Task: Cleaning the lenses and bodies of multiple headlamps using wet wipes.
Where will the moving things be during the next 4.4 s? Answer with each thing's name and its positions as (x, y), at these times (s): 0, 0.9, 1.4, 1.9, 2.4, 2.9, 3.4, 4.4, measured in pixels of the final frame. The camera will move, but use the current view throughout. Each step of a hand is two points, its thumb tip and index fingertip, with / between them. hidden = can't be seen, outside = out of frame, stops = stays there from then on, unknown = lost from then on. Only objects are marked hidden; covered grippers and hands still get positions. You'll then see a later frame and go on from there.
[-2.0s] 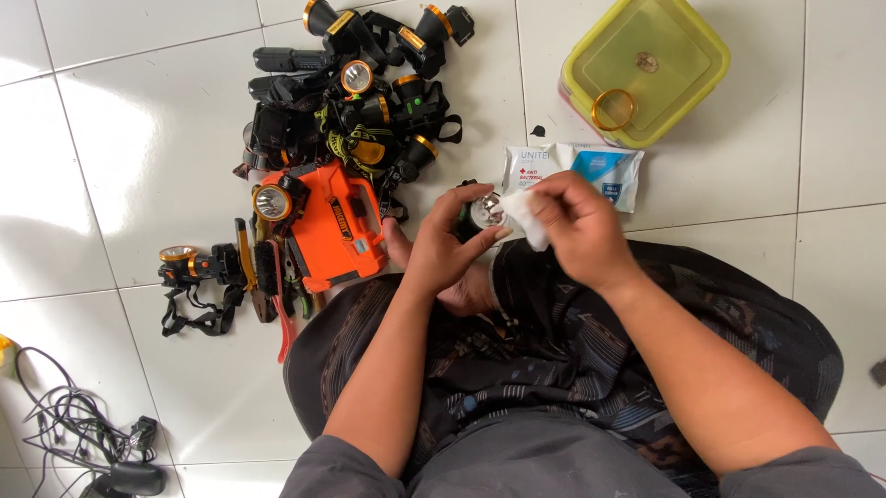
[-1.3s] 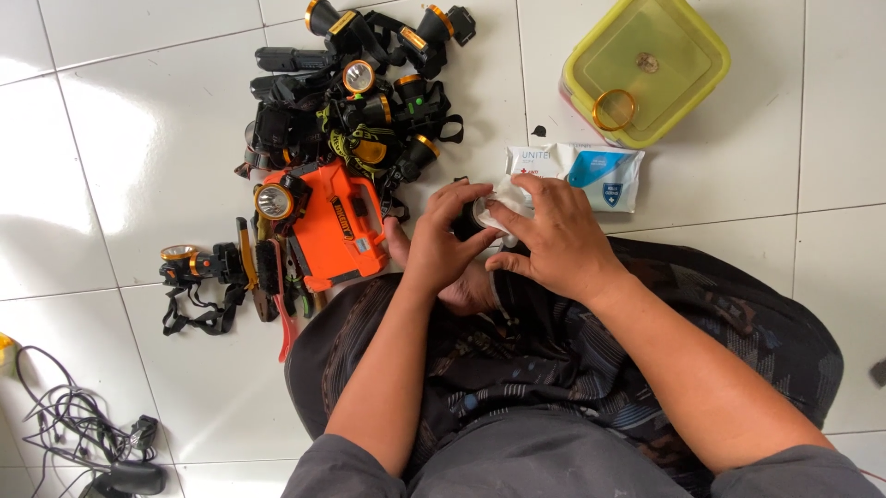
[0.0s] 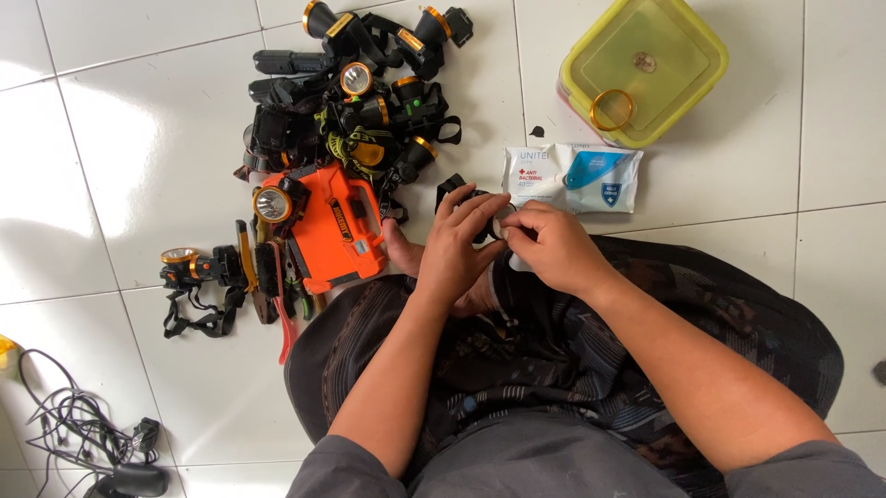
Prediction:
white wet wipe: (516, 255) (521, 260) (523, 268) (525, 255) (527, 266) (520, 258) (518, 246) (514, 219)
right hand: (509, 225)/(500, 229) (521, 216)/(525, 218) (511, 235)/(513, 234) (517, 212)/(522, 216) (510, 234)/(506, 235) (507, 235)/(504, 227) (510, 238)/(508, 240) (518, 218)/(515, 215)

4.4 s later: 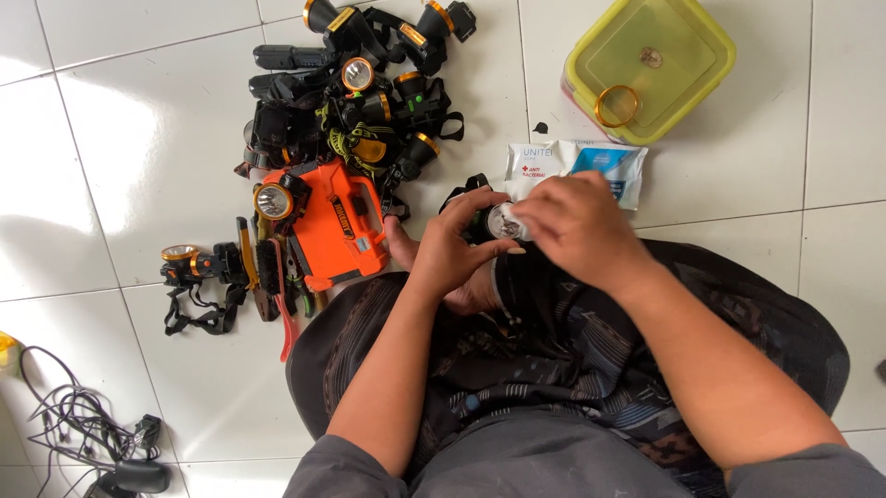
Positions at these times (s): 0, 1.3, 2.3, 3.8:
white wet wipe: (516, 217) (512, 225) (516, 202) (501, 187)
left hand: (520, 246)/(504, 196) (522, 243)/(509, 198) (489, 210)/(498, 183) (496, 222)/(488, 188)
right hand: (521, 216)/(518, 213) (517, 219)/(519, 217) (519, 193)/(515, 183) (507, 230)/(505, 195)

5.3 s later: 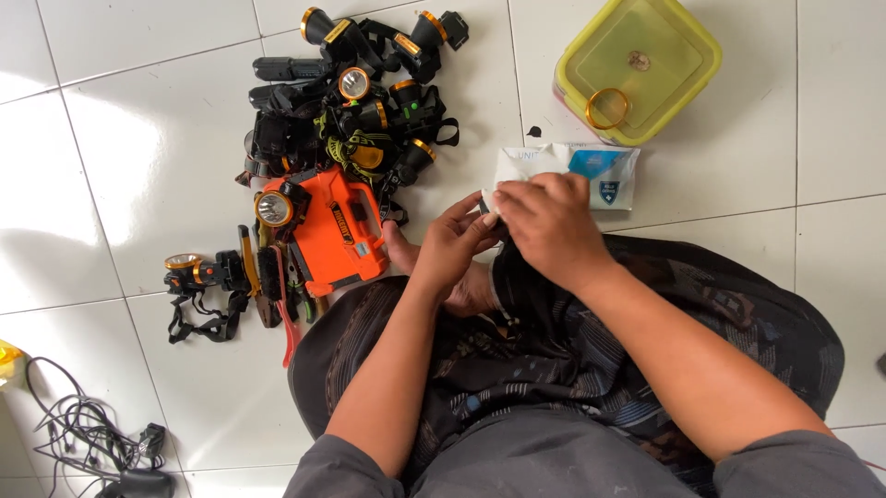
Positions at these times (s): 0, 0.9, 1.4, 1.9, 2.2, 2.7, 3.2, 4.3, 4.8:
black headlamp with silver reflector: (496, 216) (463, 176) (475, 176) (502, 186) (474, 186) (481, 205) (478, 202) (498, 211) (503, 225)
white wet wipe: (490, 199) (484, 203) (503, 206) (509, 219) (510, 202) (509, 197) (507, 192) (534, 199) (529, 225)
left hand: (495, 215)/(484, 193) (439, 196)/(453, 203) (453, 192)/(458, 180) (491, 212)/(468, 180) (478, 207)/(453, 170) (500, 224)/(468, 173) (500, 221)/(465, 174) (516, 234)/(488, 201) (524, 246)/(504, 204)
right hand: (502, 212)/(496, 202) (499, 230)/(495, 228) (515, 201)/(509, 192) (503, 219)/(502, 209) (524, 196)/(525, 185) (515, 203)/(503, 190) (510, 207)/(505, 190) (539, 197)/(528, 184) (518, 221)/(519, 221)

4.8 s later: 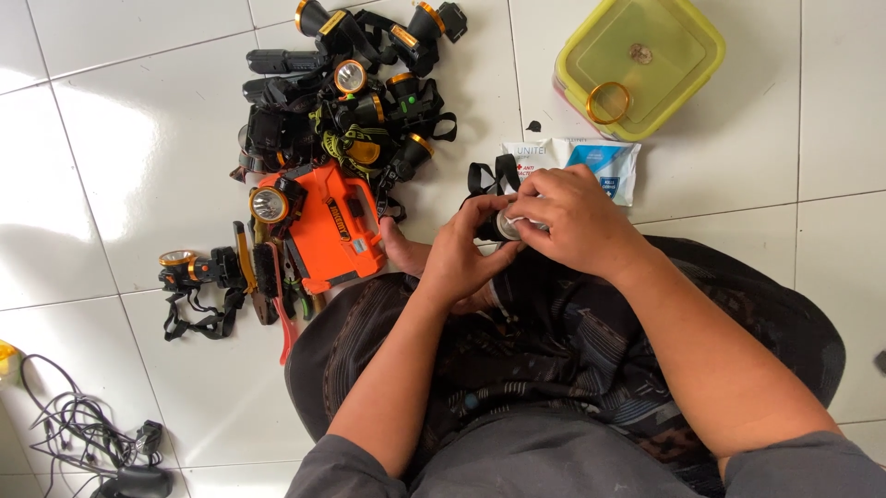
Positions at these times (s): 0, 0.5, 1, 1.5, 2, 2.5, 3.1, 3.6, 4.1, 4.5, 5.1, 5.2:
black headlamp with silver reflector: (501, 223) (499, 227) (502, 224) (496, 209) (491, 215) (490, 209) (487, 203) (483, 200) (485, 211) (481, 210) (486, 215) (488, 217)
white wet wipe: (527, 223) (528, 218) (530, 215) (537, 239) (515, 228) (510, 232) (531, 207) (558, 198) (506, 181) (505, 191) (518, 190) (519, 191)
left hand: (522, 243)/(502, 201) (522, 247)/(507, 205) (518, 243)/(507, 209) (510, 232)/(489, 199) (508, 230)/(492, 200) (495, 226)/(488, 204) (502, 224)/(476, 196) (498, 217)/(472, 193) (506, 227)/(482, 198) (497, 224)/(483, 195) (508, 235)/(490, 202) (509, 236)/(491, 202)
right hand: (517, 218)/(517, 218) (516, 215)/(522, 214) (521, 220)/(535, 202) (531, 220)/(534, 207) (507, 210)/(508, 209) (506, 239)/(499, 217) (553, 181)/(530, 162) (554, 186)/(557, 177) (505, 214)/(493, 203) (502, 231)/(498, 217) (507, 211)/(499, 209) (511, 210)/(505, 208)

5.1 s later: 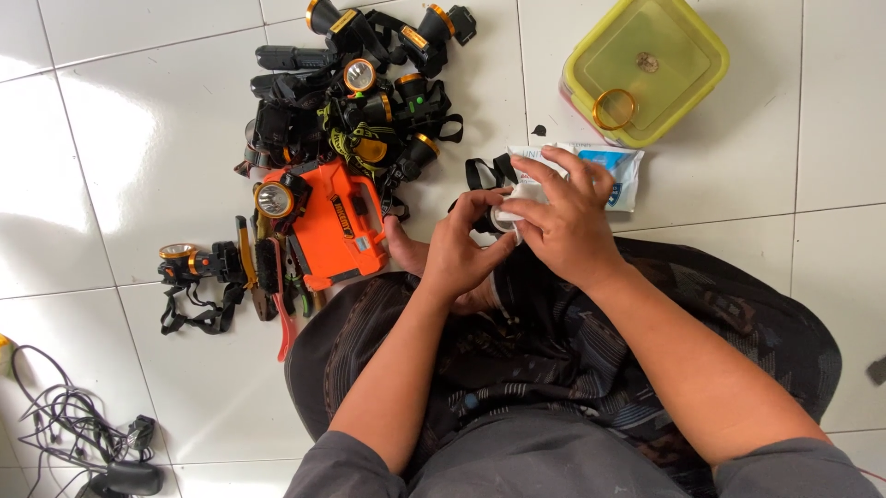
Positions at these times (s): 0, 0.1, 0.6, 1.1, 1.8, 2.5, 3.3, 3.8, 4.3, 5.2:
black headlamp with silver reflector: (494, 214) (496, 216) (487, 198) (488, 196) (503, 208) (455, 182) (467, 188) (467, 188) (467, 188) (495, 198)
white wet wipe: (526, 191) (527, 192) (543, 226) (552, 200) (541, 213) (519, 207) (530, 210) stops
clear round lens: hidden hidden hidden hidden hidden hidden (617, 109) (619, 109) (623, 108) (500, 198)
left hand: (515, 235)/(498, 201) (516, 236)/(499, 202) (500, 217)/(478, 189) (505, 215)/(477, 191) (518, 230)/(492, 199) (470, 194)/(440, 174) (486, 204)/(455, 182) (486, 204)/(455, 182) (486, 204)/(455, 182) (501, 222)/(479, 178)
right hand: (514, 212)/(506, 209) (518, 210)/(512, 208) (561, 208)/(550, 193) (551, 182)/(543, 166) (522, 194)/(516, 185) (517, 231)/(515, 211) (601, 140)/(646, 92) (606, 135)/(643, 104) (614, 131)/(645, 105) (496, 223)/(509, 179)

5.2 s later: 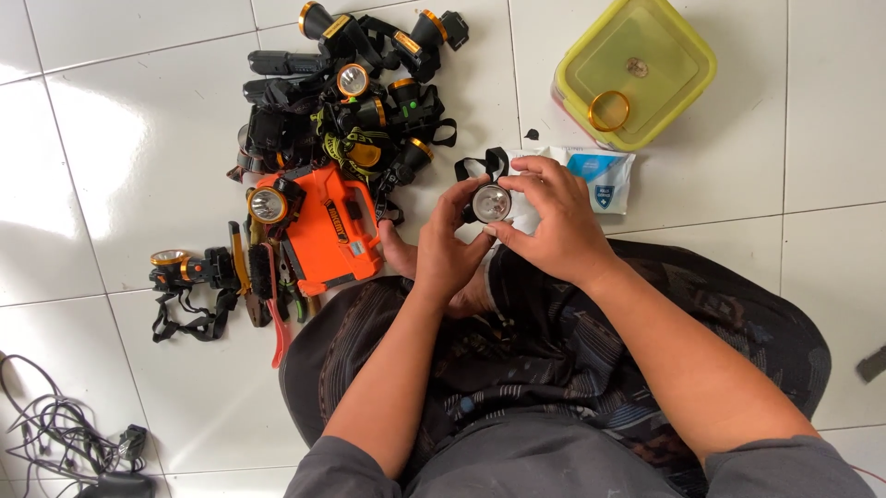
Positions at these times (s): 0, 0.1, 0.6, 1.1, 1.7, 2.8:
gold bezel ring: (608, 111) (608, 111) (608, 111) (608, 111) (608, 111) (564, 133)
right hand: (490, 227)/(502, 183) (489, 227)/(501, 183) (488, 228)/(497, 179) (482, 229)/(494, 175) (486, 223)/(494, 176) (555, 156)/(574, 107)

